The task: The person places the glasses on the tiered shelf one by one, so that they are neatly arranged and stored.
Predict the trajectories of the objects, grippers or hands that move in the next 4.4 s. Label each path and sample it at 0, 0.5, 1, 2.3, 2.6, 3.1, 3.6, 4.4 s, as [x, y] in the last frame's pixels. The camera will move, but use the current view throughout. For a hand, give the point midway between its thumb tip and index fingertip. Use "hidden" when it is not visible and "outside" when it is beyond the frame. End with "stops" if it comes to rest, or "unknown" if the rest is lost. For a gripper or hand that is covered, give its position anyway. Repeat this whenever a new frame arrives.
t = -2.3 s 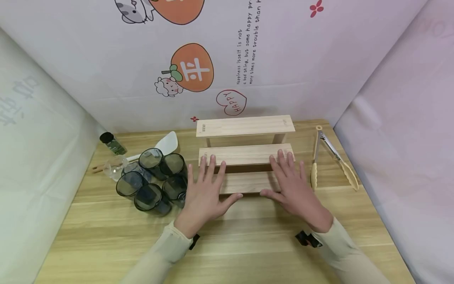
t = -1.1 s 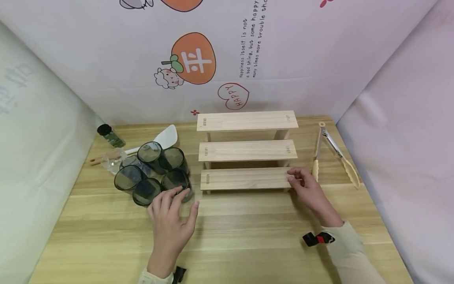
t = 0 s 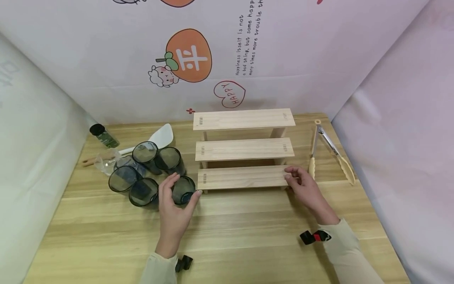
tall smoky blue glass: [183, 192] [183, 191] [185, 193] [282, 102] [288, 100] stops
tall smoky blue glass: [171, 161] [171, 161] [171, 161] [171, 161] [171, 161] [171, 161] [171, 161] [182, 169]
left hand: [194, 184] [192, 186] [194, 187] [298, 88] [305, 86] [295, 87] [213, 133] [189, 159]

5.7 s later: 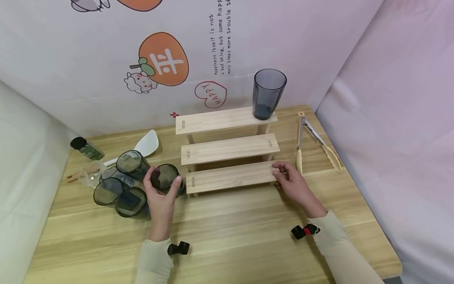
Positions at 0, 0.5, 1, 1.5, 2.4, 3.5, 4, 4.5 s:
tall smoky blue glass: [167, 179] [167, 179] [167, 179] [163, 173] [210, 108] [226, 100] stops
left hand: [171, 172] [171, 174] [173, 172] [168, 165] [217, 94] [234, 82] [199, 107] [156, 180]

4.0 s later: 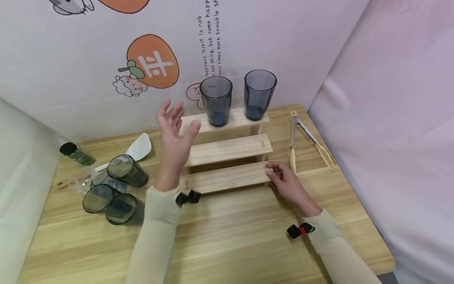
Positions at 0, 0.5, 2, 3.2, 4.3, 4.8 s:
tall smoky blue glass: [126, 210] [126, 210] [137, 200] [143, 195] [144, 187] [151, 144]
left hand: [189, 109] [148, 184] [143, 190] [148, 189] [150, 179] [157, 135]

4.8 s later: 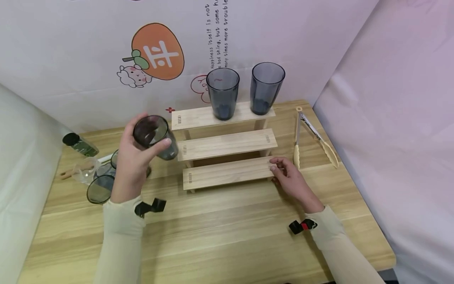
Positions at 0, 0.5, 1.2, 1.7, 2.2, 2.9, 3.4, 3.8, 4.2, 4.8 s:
tall smoky blue glass: [156, 136] [176, 116] [183, 99] stops
tall smoky blue glass: [102, 190] [102, 190] [102, 190] [102, 190] [102, 190] [102, 190] [102, 190] [111, 190] [113, 189] [119, 191]
left hand: [163, 128] [182, 100] [190, 82] [190, 81] [187, 85] [149, 111] [119, 170] [112, 179] [113, 182] [120, 184]

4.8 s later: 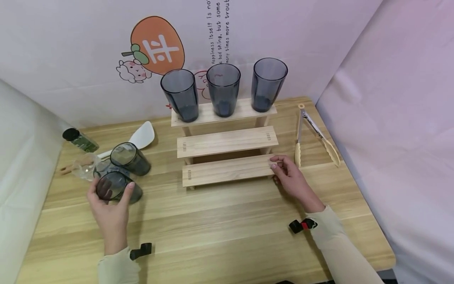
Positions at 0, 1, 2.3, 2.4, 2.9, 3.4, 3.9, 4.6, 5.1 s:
tall smoky blue glass: [118, 188] [132, 189] [176, 149] [191, 142] [261, 123] [265, 120] stops
left hand: [119, 181] [137, 185] [188, 145] [204, 138] [273, 118] [277, 113] [277, 111] [270, 121] [167, 155]

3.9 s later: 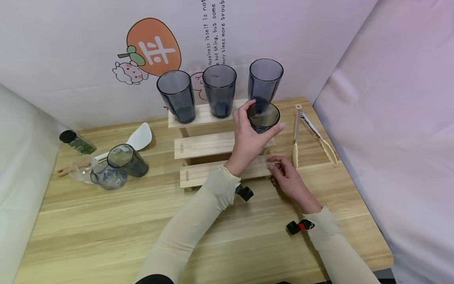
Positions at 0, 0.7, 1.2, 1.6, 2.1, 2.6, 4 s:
tall smoky blue glass: [127, 160] [127, 160] [127, 160] [125, 161] [132, 165] [143, 173] [148, 172]
left hand: [273, 111] [266, 122] [164, 157] [123, 152] [136, 157] [146, 168] [154, 165]

